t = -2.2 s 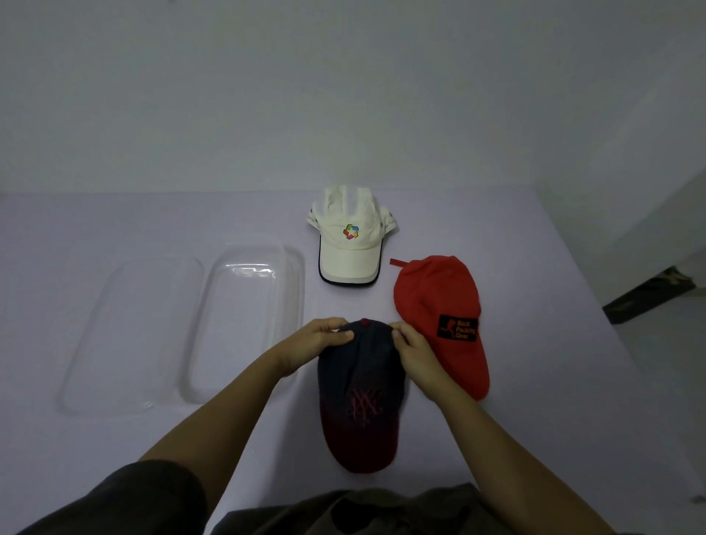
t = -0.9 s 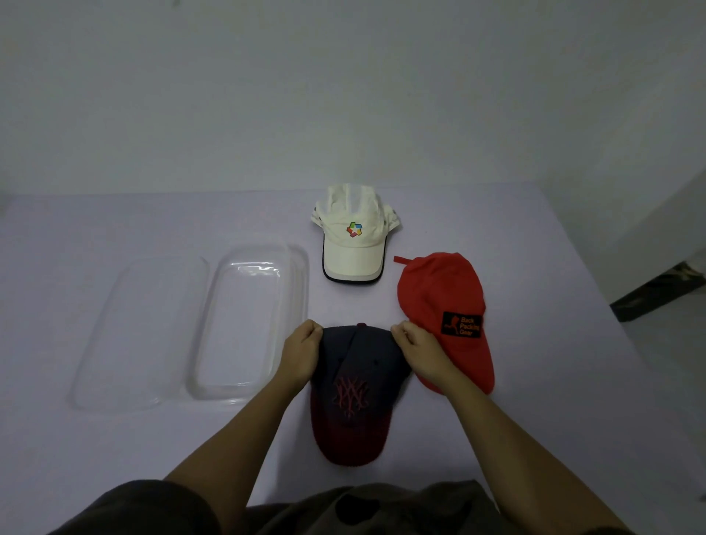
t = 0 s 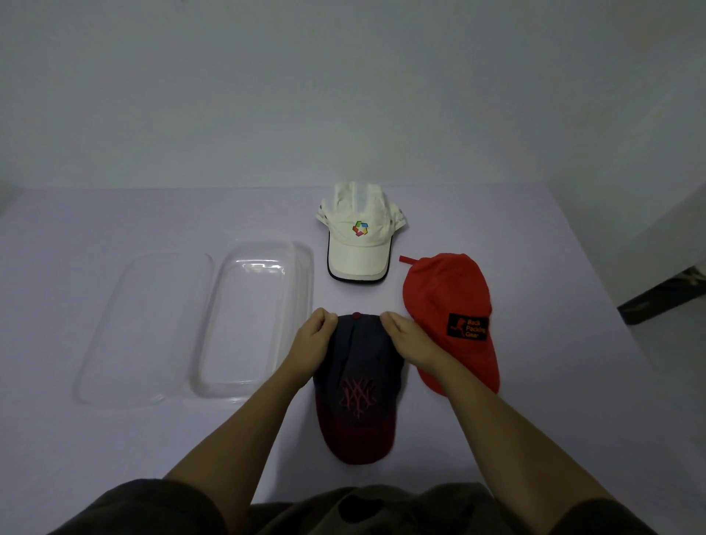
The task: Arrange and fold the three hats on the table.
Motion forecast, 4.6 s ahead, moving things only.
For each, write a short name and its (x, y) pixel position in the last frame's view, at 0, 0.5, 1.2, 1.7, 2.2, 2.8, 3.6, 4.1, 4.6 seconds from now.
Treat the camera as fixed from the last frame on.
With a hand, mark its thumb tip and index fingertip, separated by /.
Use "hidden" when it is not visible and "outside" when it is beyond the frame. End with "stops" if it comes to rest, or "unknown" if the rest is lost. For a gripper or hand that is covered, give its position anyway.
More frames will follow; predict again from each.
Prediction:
red cap with black patch: (453, 317) (453, 317) (453, 317) (467, 314) (470, 320) (477, 326) (474, 326) stops
left hand: (335, 314)/(332, 331) (335, 318)/(335, 337) (341, 261)/(349, 255) (475, 264)/(456, 251) (478, 278)/(472, 296) (465, 264)/(450, 275) (462, 265)/(454, 285) (434, 266)/(430, 289) (437, 275)/(434, 294)
right hand: (379, 314)/(372, 328) (377, 321)/(386, 341) (435, 277)/(435, 257) (453, 355)/(504, 290) (473, 331)/(509, 291) (514, 297)/(492, 304) (503, 297)/(485, 303) (502, 298)/(501, 314) (498, 279)/(495, 294)

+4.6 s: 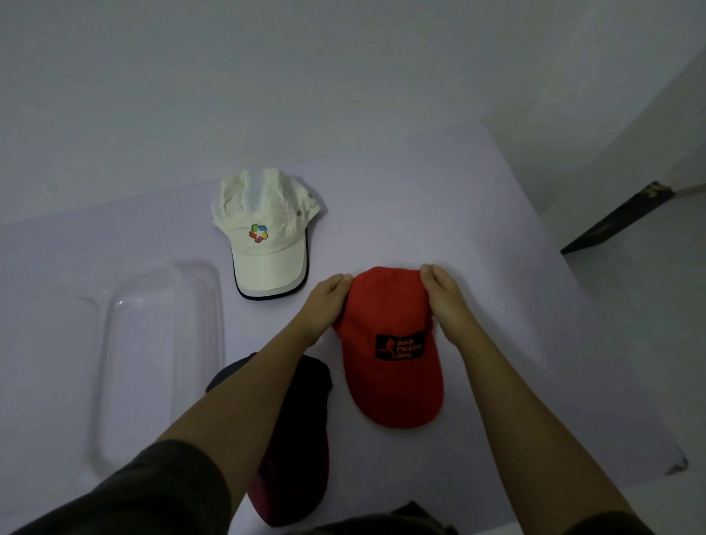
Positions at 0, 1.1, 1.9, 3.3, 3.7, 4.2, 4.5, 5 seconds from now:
red cap with black patch: (392, 344) (387, 343) (385, 348) (381, 345) (342, 336) stops
white cap with colorful logo: (265, 234) (265, 234) (265, 234) (265, 234) (265, 234) (264, 237) (262, 253) (232, 248)
left hand: (351, 276)/(351, 299) (348, 271)/(360, 285) (328, 298)/(345, 292) (328, 296)/(341, 294) (248, 228)/(232, 192) (251, 241)/(230, 188) (247, 237)/(242, 232) (196, 184)/(191, 179)
right hand: (422, 266)/(421, 286) (422, 269)/(408, 282) (428, 284)/(418, 297) (422, 276)/(413, 281) (347, 224)/(347, 210) (269, 259)/(286, 190) (267, 260)/(275, 205) (258, 198)/(251, 205)

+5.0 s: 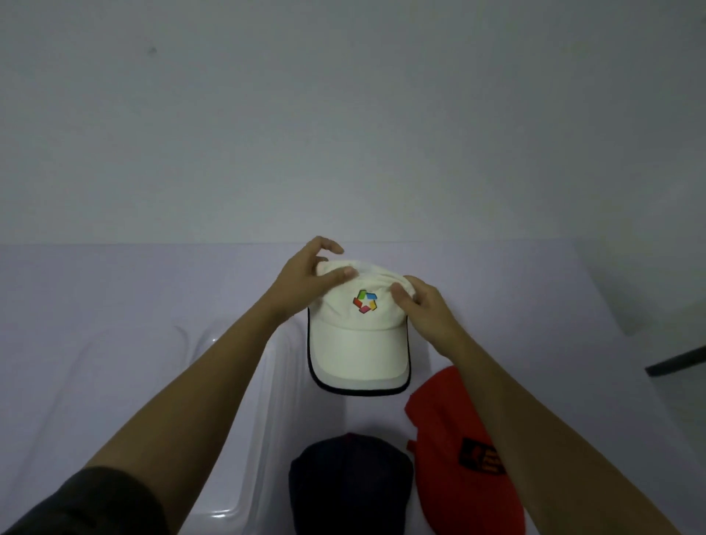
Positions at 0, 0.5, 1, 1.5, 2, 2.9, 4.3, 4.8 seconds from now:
white cap with colorful logo: (360, 324) (375, 299) (361, 291) (356, 291) (357, 295) (355, 305) (340, 315) (353, 317)
left hand: (349, 263)/(340, 256) (323, 248)/(349, 259) (303, 249)/(329, 263) (304, 275)/(313, 287) (314, 255)/(309, 243) (349, 248)/(335, 262) (372, 242)/(363, 226) (328, 318)/(315, 325)
right hand: (393, 283)/(386, 288) (414, 249)/(405, 259) (410, 270)/(374, 284) (400, 286)/(369, 287) (399, 290)/(384, 294) (397, 297)/(388, 303) (379, 312)/(368, 317) (385, 326)/(370, 333)

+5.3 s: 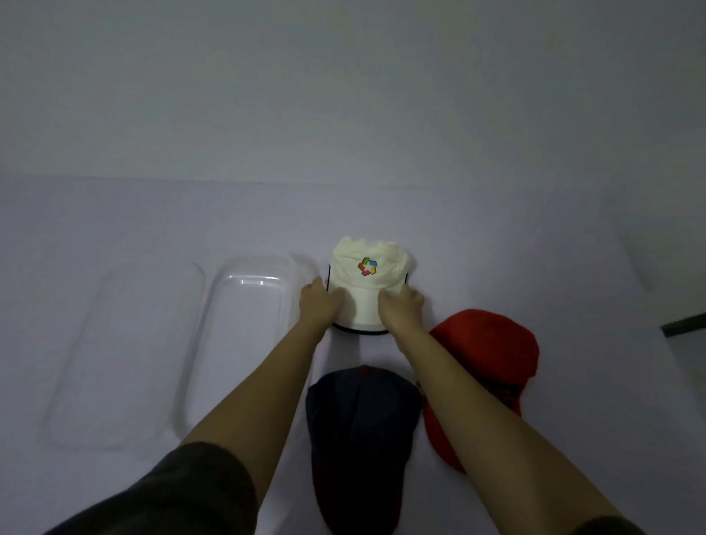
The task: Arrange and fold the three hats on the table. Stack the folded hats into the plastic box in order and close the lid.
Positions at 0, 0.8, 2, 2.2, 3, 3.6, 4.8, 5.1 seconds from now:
navy cap with maroon brim: (361, 447) (363, 508) (160, 370) (174, 377) (194, 379) (215, 376) stops
red cap with black patch: (489, 381) (489, 381) (489, 381) (489, 381) (489, 381) (489, 381) (333, 301) (191, 239)
left hand: (339, 287)/(326, 282) (341, 392)/(339, 393) (179, 292)/(198, 295) (194, 306)/(214, 312) (222, 322)/(222, 280) (394, 325)/(385, 285) (322, 245)/(327, 252) (149, 186)/(173, 188)
right hand: (385, 291)/(396, 284) (352, 484)/(409, 394) (193, 404)/(248, 334) (212, 405)/(253, 342) (257, 394)/(284, 352) (434, 389)/(475, 373) (295, 374)/(382, 310) (175, 384)/(260, 300)

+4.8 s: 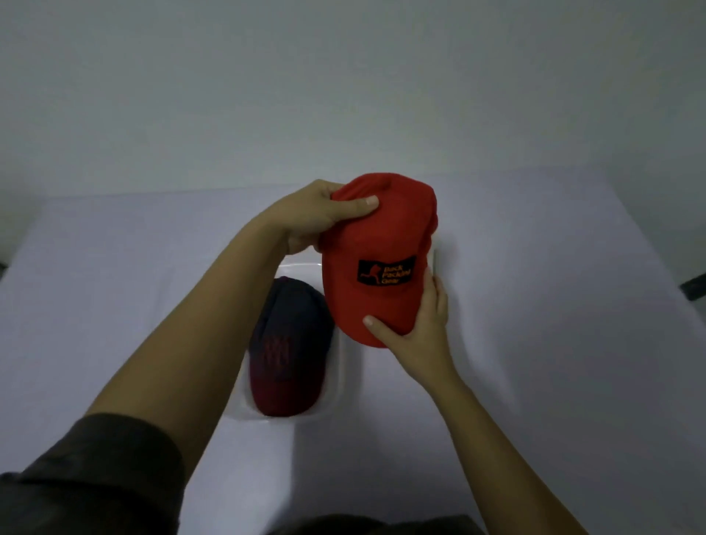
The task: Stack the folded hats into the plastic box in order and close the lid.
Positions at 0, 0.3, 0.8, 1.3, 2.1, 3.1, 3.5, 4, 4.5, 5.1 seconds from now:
navy cap with maroon brim: (289, 346) (289, 346) (264, 347) (259, 355) (262, 357) (271, 356) (273, 340) (277, 336) (282, 354) (285, 356)
red cap with black patch: (379, 261) (254, 218) (252, 221) (280, 278) (284, 291) (270, 278) (272, 266) (281, 265) (277, 282) (287, 281)
left hand: (379, 202)/(380, 211) (235, 169)/(249, 173) (237, 188)/(250, 191) (273, 247)/(285, 253) (283, 275)/(284, 281) (248, 304)/(245, 310) (246, 289)/(234, 300) (258, 290)/(255, 292) (261, 307)/(256, 309) (251, 272)/(251, 289)
right hand: (360, 318)/(424, 262) (253, 345)/(315, 269) (250, 364)/(287, 286) (244, 374)/(279, 305) (250, 365)/(285, 304) (285, 330)/(309, 324) (295, 299)/(315, 309) (289, 326)/(307, 296) (306, 331)/(317, 316) (302, 276)/(312, 272)

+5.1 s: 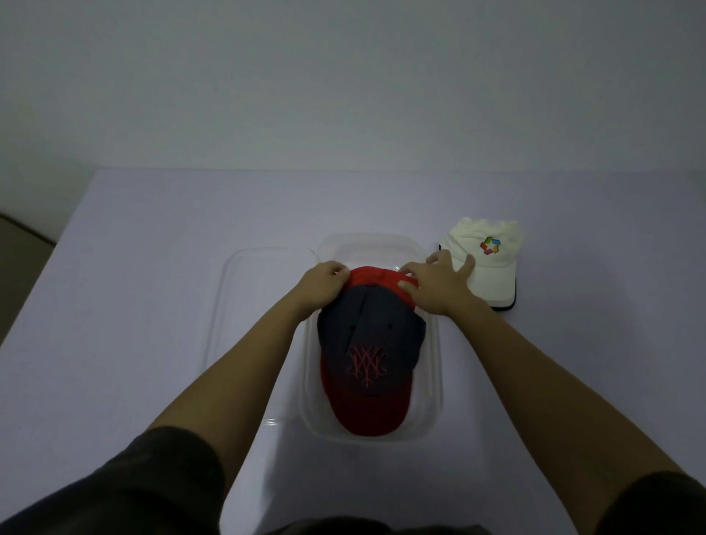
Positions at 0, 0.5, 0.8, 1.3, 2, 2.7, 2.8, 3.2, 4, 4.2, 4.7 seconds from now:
red cap with black patch: (374, 278) (381, 284) (381, 284) (381, 284) (381, 284) (362, 290) (363, 289) (366, 281) (368, 273) (364, 274) (357, 276)
white cap with colorful logo: (485, 261) (485, 261) (485, 261) (489, 262) (365, 189) (379, 259) (376, 263) (379, 259) (363, 254) stops
left hand: (346, 267)/(342, 285) (362, 212)/(358, 209) (457, 212)/(441, 200) (504, 238)/(487, 242) (354, 172)/(351, 175) (364, 267)/(358, 271) (356, 278)/(356, 285) (366, 258)/(352, 269) (326, 260)/(320, 247) (338, 288)/(327, 271) (249, 327)/(218, 310)
right hand: (398, 276)/(402, 270) (449, 250)/(456, 242) (486, 270)/(538, 259) (478, 300)/(510, 268) (371, 303)/(396, 262) (377, 351)/(393, 275) (377, 351)/(392, 274) (403, 272)/(401, 254) (394, 289)/(408, 263) (377, 302)/(395, 275) (385, 349)/(408, 311)

